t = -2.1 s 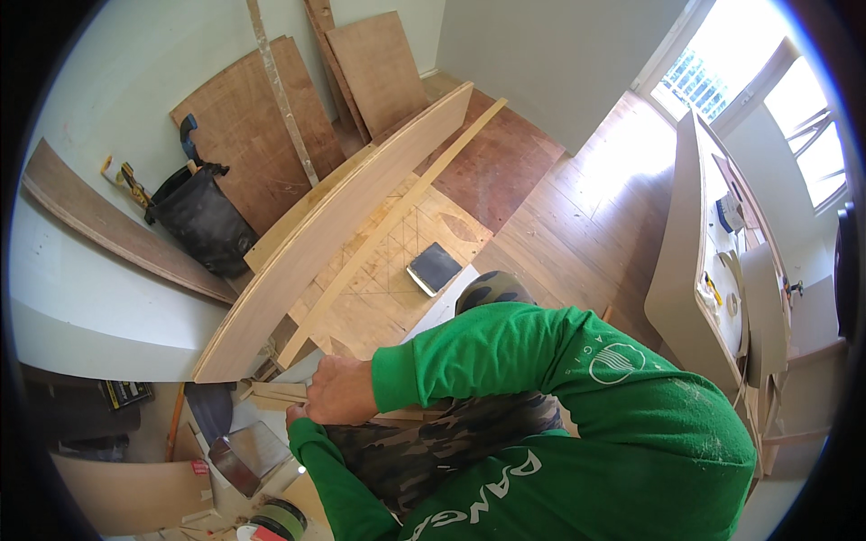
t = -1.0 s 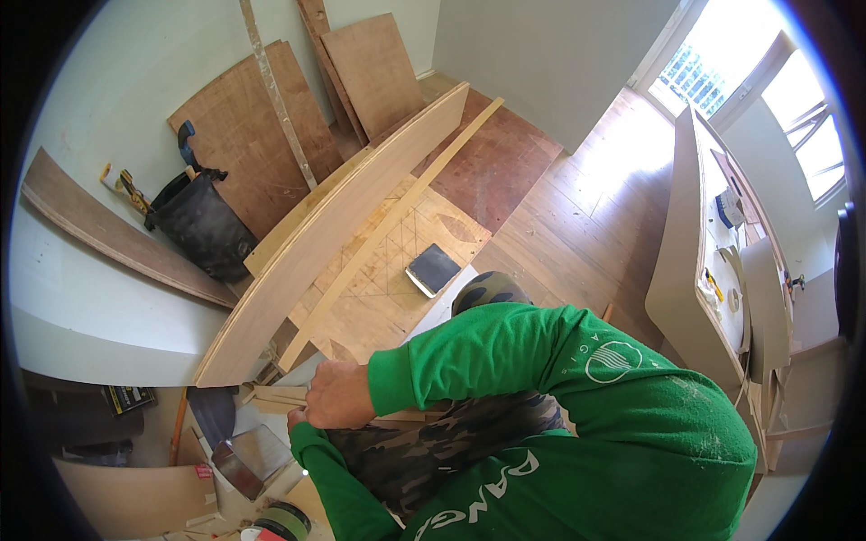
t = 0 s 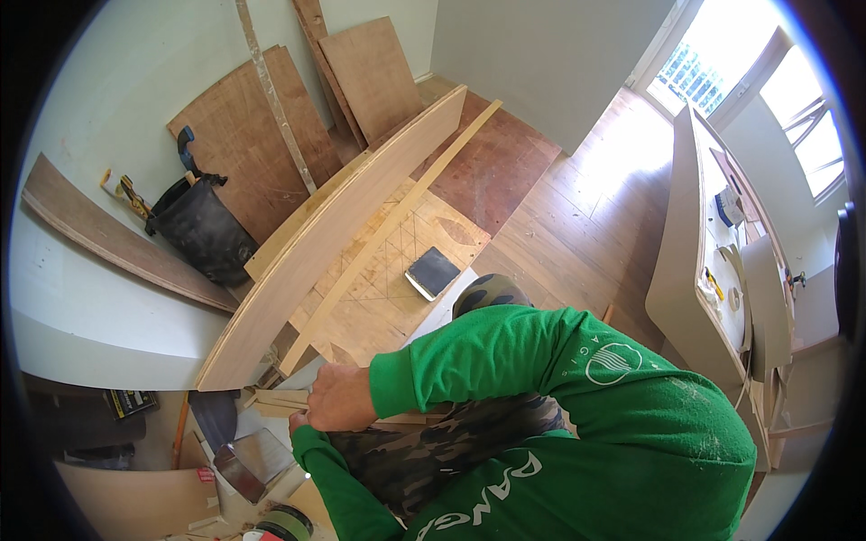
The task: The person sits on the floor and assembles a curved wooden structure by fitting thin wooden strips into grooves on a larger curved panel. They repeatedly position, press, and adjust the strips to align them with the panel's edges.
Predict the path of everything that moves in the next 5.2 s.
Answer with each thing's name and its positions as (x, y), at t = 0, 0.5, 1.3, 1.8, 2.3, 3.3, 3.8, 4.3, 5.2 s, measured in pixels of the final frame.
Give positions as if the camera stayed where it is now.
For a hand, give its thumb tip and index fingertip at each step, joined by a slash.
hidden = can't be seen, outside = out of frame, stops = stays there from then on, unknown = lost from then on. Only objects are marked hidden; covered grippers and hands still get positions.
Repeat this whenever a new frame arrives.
long light plywood panel: (322, 235) (322, 235) (322, 235) (322, 235) (322, 235) (322, 235) (322, 235) (322, 235) (371, 173)
left hand: (320, 409)/(314, 419) (320, 407)/(314, 417) (320, 406)/(313, 417) (320, 406)/(313, 417) (321, 406)/(313, 417) (318, 406)/(310, 418) (317, 402)/(309, 414) (298, 386)/(298, 392) (392, 157)/(377, 125)
right hand: (345, 419)/(332, 417) (347, 419)/(333, 420) (347, 420)/(333, 420) (351, 420)/(331, 419) (345, 421)/(327, 420) (346, 421)/(325, 420) (341, 408)/(328, 401) (555, 214)/(548, 219) (452, 115)/(449, 104)

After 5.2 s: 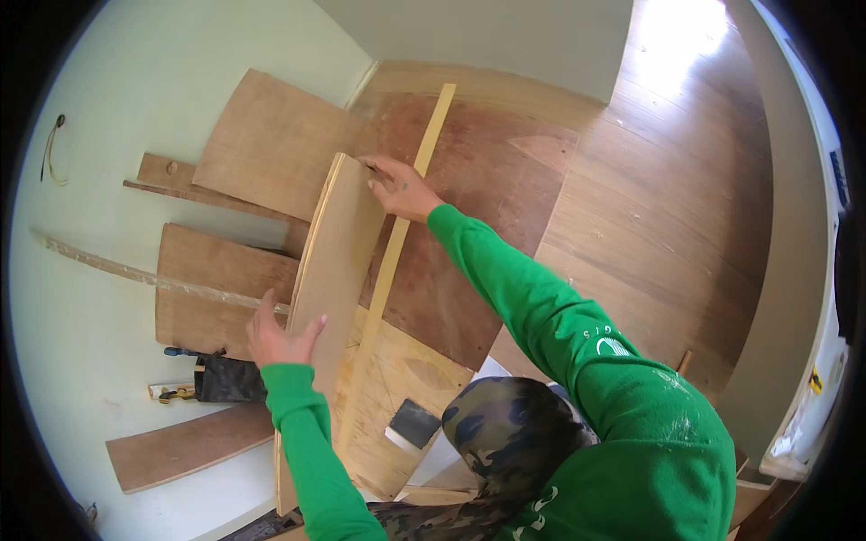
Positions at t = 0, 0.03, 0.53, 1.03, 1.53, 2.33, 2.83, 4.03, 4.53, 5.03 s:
long light plywood panel: (325, 304) (326, 303) (320, 304) (307, 343) (284, 337) (297, 353) (305, 367) (304, 335) (312, 334) (323, 331)
left hand: (308, 329)/(270, 306) (310, 316)/(273, 293) (301, 314)/(291, 306) (298, 351)/(284, 336) (273, 366)/(256, 354) (285, 382)/(269, 365) (292, 403)/(273, 384) (298, 325)/(287, 313) (297, 325)/(283, 306) (304, 345)/(294, 325)
right hand: (370, 183)/(361, 162) (372, 185)/(362, 164) (381, 193)/(373, 178) (388, 162)/(377, 167) (374, 196)/(364, 191) (392, 211)/(376, 208) (406, 219)/(390, 219) (421, 139)/(405, 167) (426, 140)/(410, 163) (428, 139)/(413, 158)

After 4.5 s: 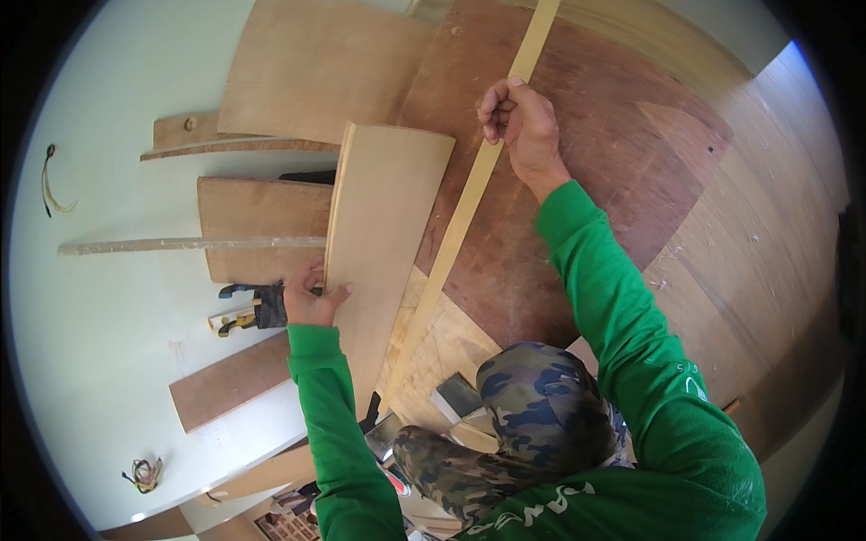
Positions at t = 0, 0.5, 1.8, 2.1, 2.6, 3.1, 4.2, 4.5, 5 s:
long light plywood panel: (371, 270) (386, 263) (399, 283) (379, 302) stops
left hand: (347, 289)/(332, 266) (356, 304)/(347, 281) (345, 414)/(298, 408) (383, 435)/(371, 434) (428, 377)/(427, 378) (429, 371)/(429, 379) (431, 368)/(432, 366) stops
right hand: (515, 77)/(489, 106) (519, 74)/(495, 99) (562, 55)/(544, 62) (559, 45)/(532, 52) (455, 309)/(460, 326) (352, 507)/(375, 493) outside outside outside

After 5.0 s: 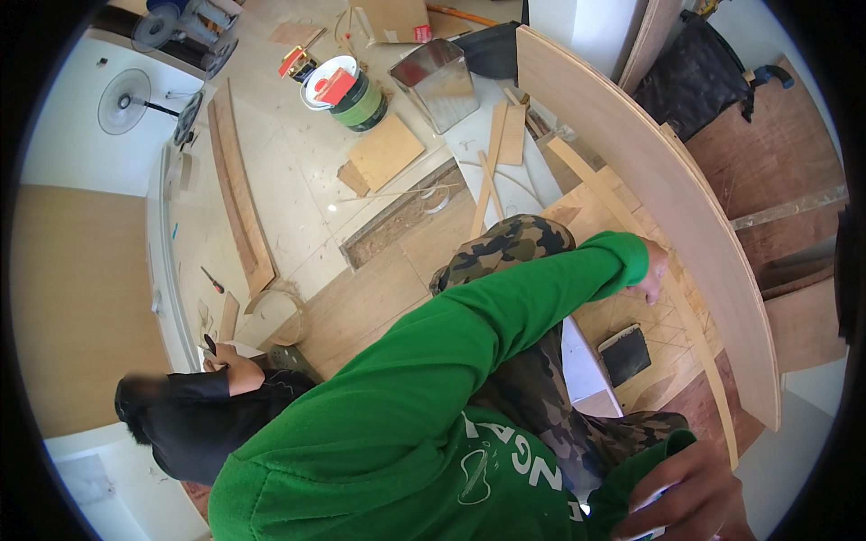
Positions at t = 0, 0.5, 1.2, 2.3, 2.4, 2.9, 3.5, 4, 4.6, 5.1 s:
left hand: (647, 304)/(636, 288) (643, 298)/(635, 286) (627, 291)/(628, 281) stops

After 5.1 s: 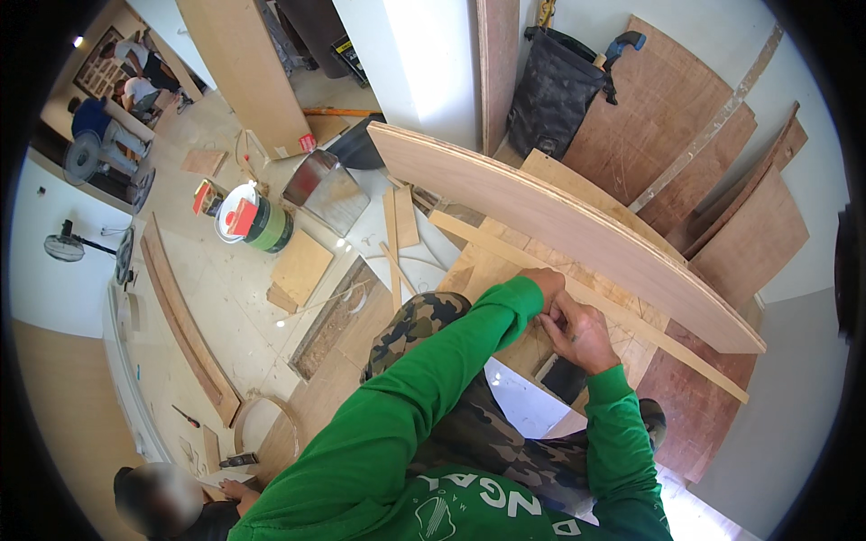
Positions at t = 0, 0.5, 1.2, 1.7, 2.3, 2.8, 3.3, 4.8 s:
left hand: (549, 313)/(544, 302) (549, 313)/(545, 304) (567, 290)/(568, 282) (573, 286)/(573, 280) (574, 285)/(576, 278) stops
right hand: (544, 318)/(557, 315) (544, 318)/(558, 316) (556, 306)/(567, 310) stops

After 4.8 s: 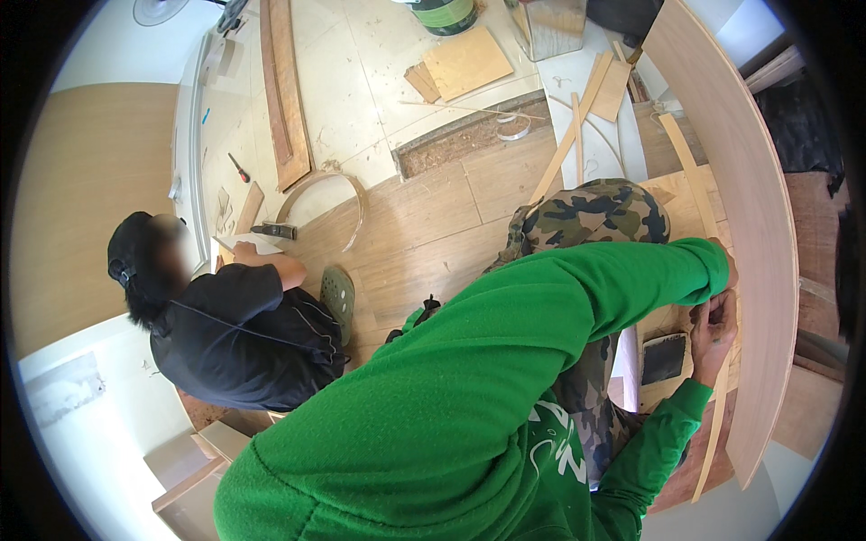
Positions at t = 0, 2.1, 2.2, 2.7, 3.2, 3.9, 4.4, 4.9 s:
left hand: (713, 286)/(714, 279) (711, 287)/(713, 281) (711, 286)/(713, 280) (712, 286)/(713, 279) (712, 286)/(713, 279) (714, 287)/(715, 280) (710, 285)/(710, 280) (692, 279)/(694, 272)

